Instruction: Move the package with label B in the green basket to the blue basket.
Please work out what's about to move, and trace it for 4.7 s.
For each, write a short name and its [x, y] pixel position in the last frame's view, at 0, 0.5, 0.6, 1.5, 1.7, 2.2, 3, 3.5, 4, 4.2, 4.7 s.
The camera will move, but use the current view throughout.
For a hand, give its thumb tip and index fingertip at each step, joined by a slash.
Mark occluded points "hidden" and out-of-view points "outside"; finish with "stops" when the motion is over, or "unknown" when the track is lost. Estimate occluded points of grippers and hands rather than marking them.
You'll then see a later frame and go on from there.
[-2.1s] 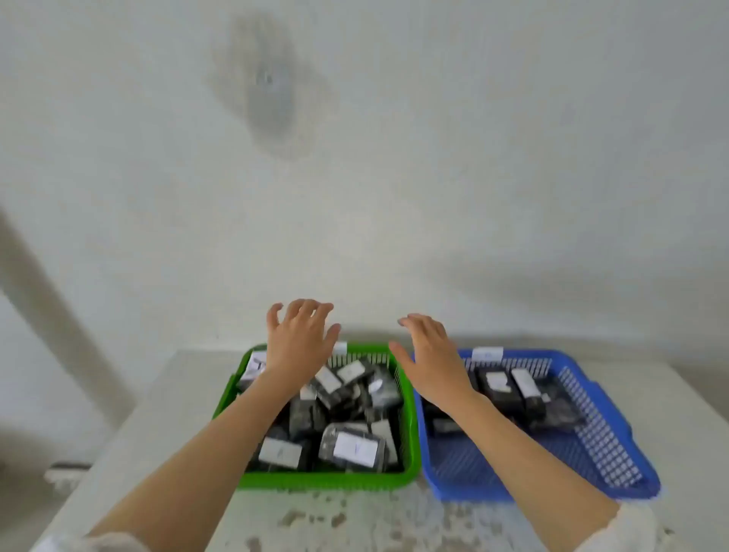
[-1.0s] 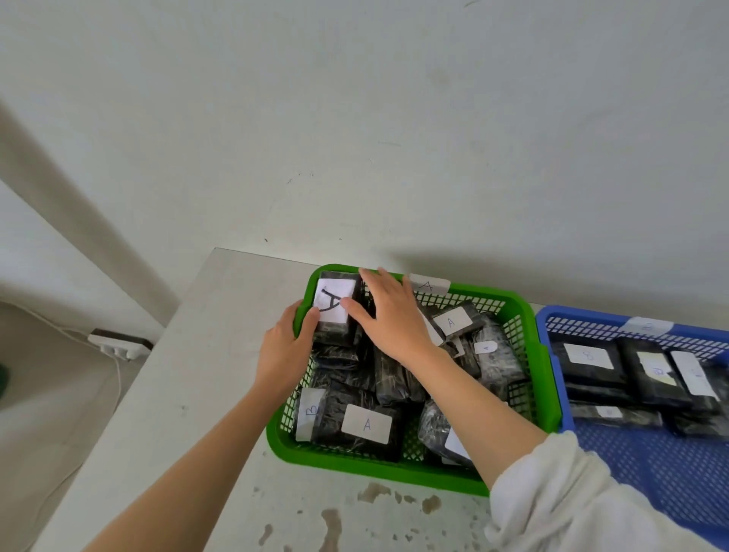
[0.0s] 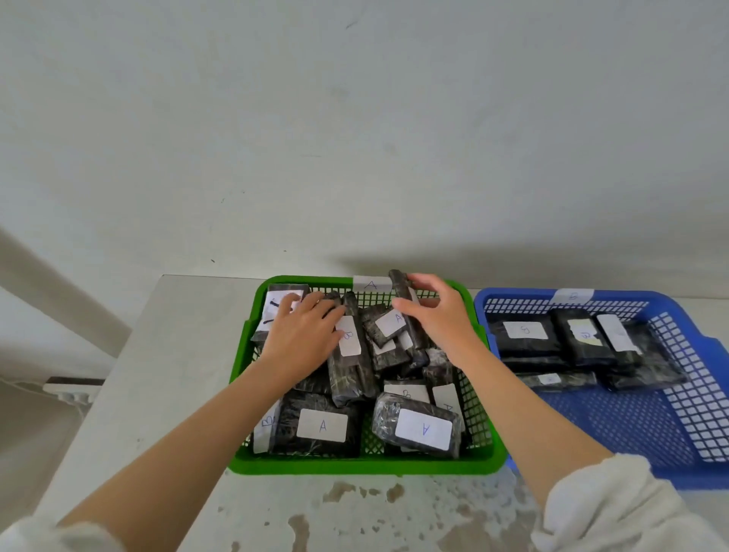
long black package labeled B: [350, 353] [360, 354] [357, 354] [321, 336] [348, 353] [329, 375] [374, 337] [569, 374] [665, 452] [615, 450] [587, 449]
small black package labeled B: [406, 392] [406, 392] [406, 392] [406, 392] [406, 392] [399, 396] [437, 348] [616, 348] [668, 370] [665, 379] [613, 413]
left hand: [340, 329]/[340, 302] [367, 322]/[340, 295] [361, 321]/[339, 292] [322, 281]/[308, 270] [350, 297]/[335, 283] [329, 323]/[312, 302] [353, 274]/[332, 265] [512, 321]/[482, 304] [608, 425]/[578, 402] [567, 439]/[551, 407] [525, 383]/[489, 338]
right hand: [392, 297]/[403, 275] [402, 306]/[416, 281] [400, 297]/[415, 281] [388, 341]/[385, 333] [405, 377]/[402, 370] [389, 390]/[388, 375] [444, 334]/[443, 333] [617, 331]/[617, 328] [672, 350]/[667, 345] [668, 359]/[665, 353] [610, 393]/[597, 395]

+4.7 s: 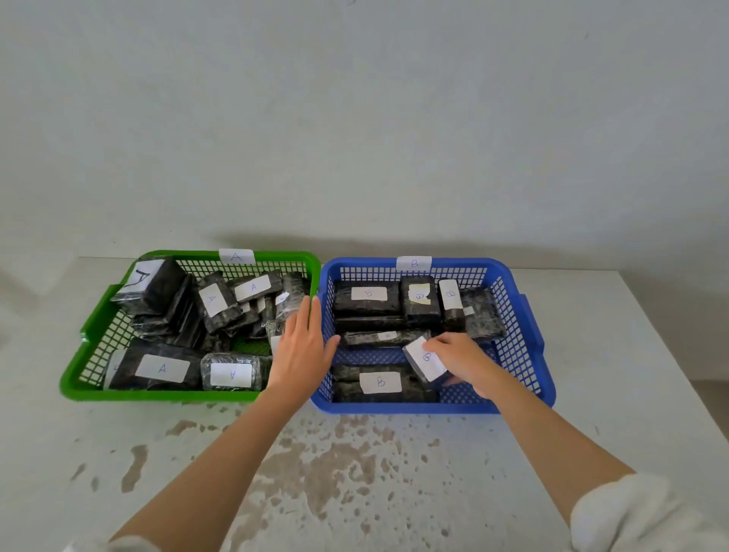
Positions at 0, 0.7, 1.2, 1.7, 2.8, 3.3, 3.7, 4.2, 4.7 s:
small black package labeled B: [426, 360] [351, 352] [354, 353] [424, 285] [469, 288] stops
rounded plastic-wrapped package labeled A: [233, 372] [233, 372] [233, 372] [233, 372] [230, 373] [185, 329] [199, 328] [246, 377] [231, 376]
narrow black package labeled A: [279, 347] [279, 347] [279, 347] [279, 347] hidden [270, 358] [265, 334] [272, 310] [261, 336]
left hand: [337, 330]/[312, 293] [327, 334]/[308, 296] [328, 333]/[309, 297] [327, 327]/[310, 295] [239, 359]/[242, 350] [186, 329]/[196, 312] [199, 325]/[209, 310] [244, 377]/[251, 354] [221, 370]/[237, 354]
right hand: [423, 342]/[421, 346] [351, 332]/[346, 334] [352, 361]/[350, 333] [437, 286]/[439, 278] [244, 351]/[248, 337] [269, 330]/[279, 309] [275, 305]/[276, 297] [295, 281]/[291, 271] [275, 303]/[278, 302]

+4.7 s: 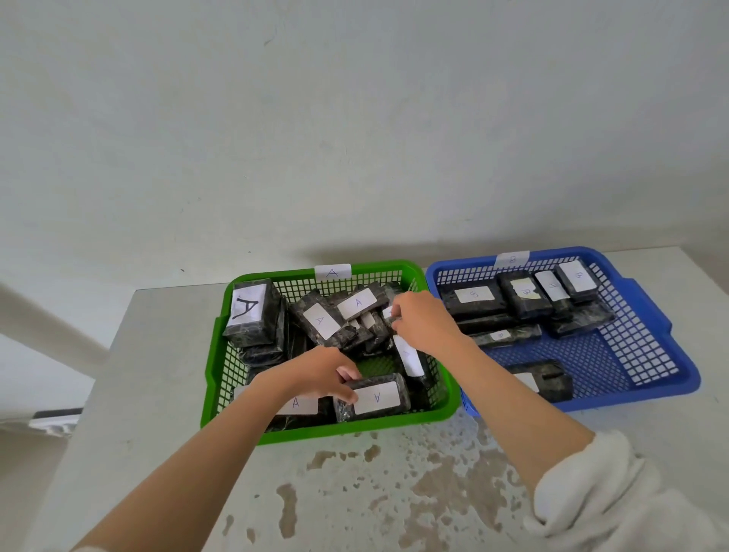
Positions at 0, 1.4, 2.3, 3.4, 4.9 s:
slim black package labeled A: [358, 303] [371, 284] [340, 328] [294, 369] [335, 359]
flat black package labeled A: [323, 321] [317, 329] [284, 385] [300, 378] [300, 378]
slim black package labeled B: hidden [343, 318] hidden [331, 322] [356, 304]
left hand: [360, 394]/[360, 374] [302, 327]/[304, 304] [265, 395]/[276, 379] [277, 362]/[277, 355] [271, 284]/[262, 282]
right hand: [400, 317]/[398, 315] [365, 292]/[371, 263] [325, 344]/[331, 310] [328, 339]/[351, 328] [367, 304]/[372, 283]

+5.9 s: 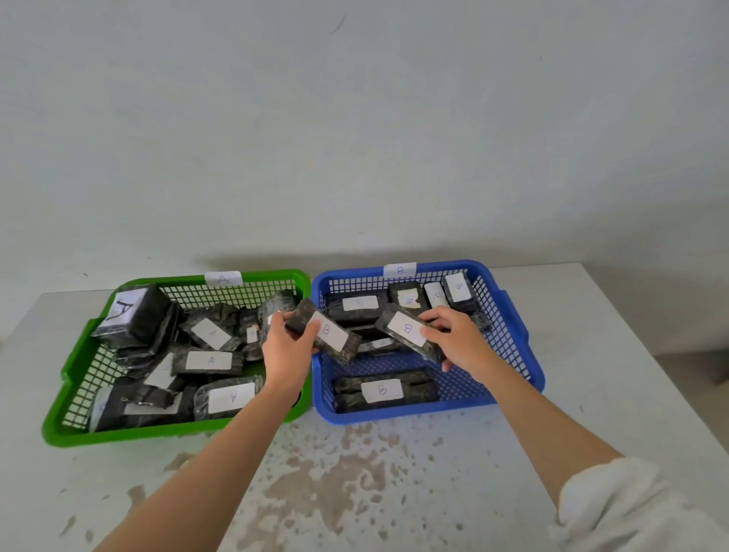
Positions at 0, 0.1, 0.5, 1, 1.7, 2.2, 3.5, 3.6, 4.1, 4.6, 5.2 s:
slim black package labeled B: [409, 331] [413, 334] [392, 352] [405, 344] [458, 360] [476, 352] [464, 382] [464, 383] [468, 370] [470, 385] hidden
flat black package labeled B: [326, 331] [326, 331] [325, 332] [327, 330] [343, 329] [345, 330] [345, 331] [344, 331] [345, 331] [379, 322] [473, 378]
left hand: [314, 319]/[303, 319] [313, 318]/[301, 319] [303, 315]/[294, 315] [305, 315]/[299, 318] [323, 316]/[317, 319] [324, 316]/[318, 320] [325, 318]/[319, 321] [325, 318]/[319, 322] [324, 318]/[319, 321] [360, 310]/[353, 312] [321, 337]/[305, 314]
right hand: [422, 329]/[418, 316] [422, 336]/[418, 320] [401, 352]/[402, 339] [423, 332]/[420, 324] [435, 359]/[441, 329] [456, 351]/[486, 321] [457, 372]/[451, 368] [454, 375]/[448, 364] [456, 362]/[445, 359] [399, 324]/[392, 308] [468, 360]/[465, 372]

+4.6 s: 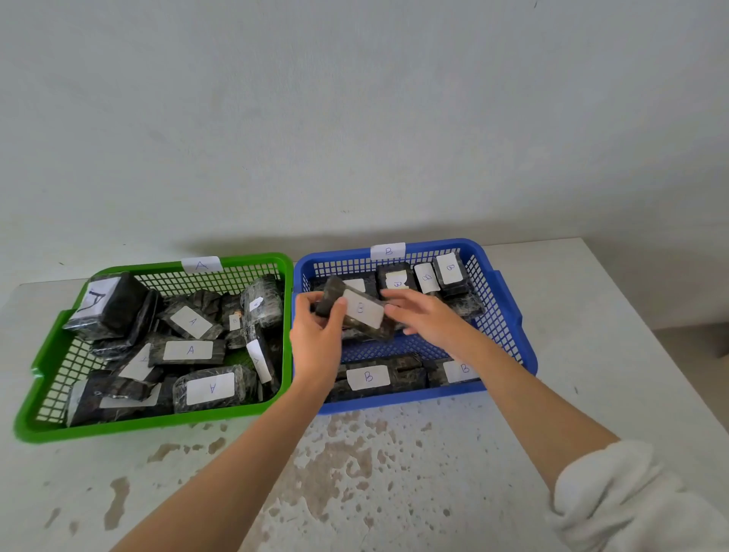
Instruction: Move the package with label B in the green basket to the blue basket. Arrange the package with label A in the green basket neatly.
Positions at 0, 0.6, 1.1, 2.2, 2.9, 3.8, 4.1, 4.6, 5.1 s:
narrow black package labeled A: [260, 360] [260, 360] [260, 360] [260, 360] [260, 360] [260, 360] [260, 360] [252, 359] [230, 309]
flat black package labeled B: [359, 308] [462, 362] [456, 366] stops
shiny wrapped package with tiny label: [262, 302] [262, 302] [262, 302] [235, 295] [236, 268] [134, 271] [74, 305] [80, 312] [80, 312]
small black package with tiny label: [233, 321] [233, 321] [233, 321] [233, 321] [237, 321] [97, 252] [69, 267] [139, 284] [156, 310]
left hand: [340, 296]/[332, 298] [302, 324]/[286, 300] [303, 326]/[284, 299] [204, 306]/[211, 295] [244, 330]/[248, 284] [100, 239]/[93, 234] [63, 259]/[49, 259] [138, 275]/[125, 275] [152, 300]/[144, 296]
right hand: [383, 309]/[376, 292] [459, 344]/[455, 356] [429, 342]/[418, 329] [243, 315]/[253, 267] [261, 266]/[275, 238] [209, 268]/[237, 246] [166, 297]/[190, 293] [237, 344]/[248, 318] [248, 284]/[253, 271]

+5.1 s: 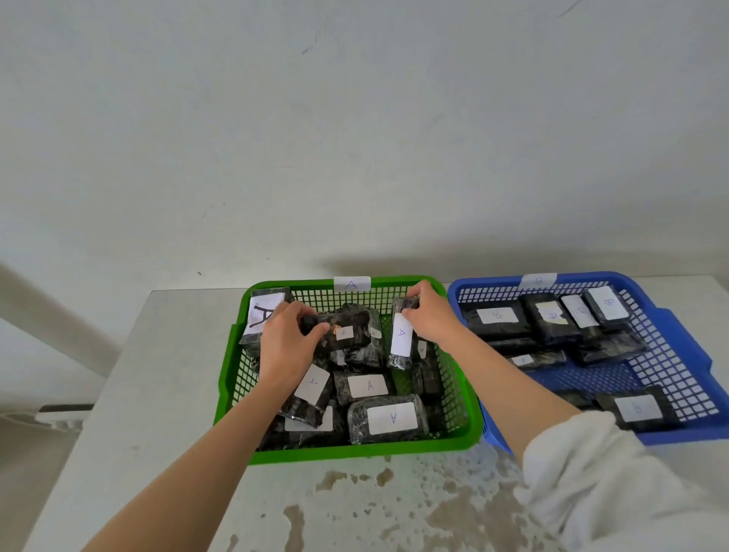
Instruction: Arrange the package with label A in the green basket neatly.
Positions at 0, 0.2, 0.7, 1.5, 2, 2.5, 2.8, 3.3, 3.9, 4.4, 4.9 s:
rounded plastic-wrapped package labeled A: [388, 419] [388, 419] [388, 419] [388, 421] [412, 367] [397, 318] [393, 319] [387, 331] stops
shiny wrapped package with tiny label: [367, 339] [367, 339] [367, 339] [367, 339] [367, 339] [367, 339] [367, 339] [367, 339] [335, 337] [362, 319] [374, 398]
small black package with tiny label: [338, 331] [326, 328] [356, 321] [323, 317] [322, 308] [331, 320] [330, 319] [299, 322] [281, 313] [295, 308] [312, 310]
left hand: [327, 320]/[317, 314] [314, 317]/[304, 312] [349, 314]/[340, 309] [313, 311]/[303, 306] [313, 305]/[302, 299] [323, 315]/[314, 309] [320, 314]/[310, 310] [290, 320]/[280, 316] [267, 314]/[253, 309] [282, 312]/[270, 308] [297, 315]/[284, 306]
right hand: [408, 307]/[406, 294] [392, 314]/[394, 300] [410, 327]/[406, 320] [387, 430]/[374, 398] [410, 363]/[406, 341] [403, 313]/[412, 299] [389, 332]/[391, 309] [353, 396]/[341, 363] [344, 340]/[342, 328] [377, 339]/[376, 299] [407, 382]/[398, 364]

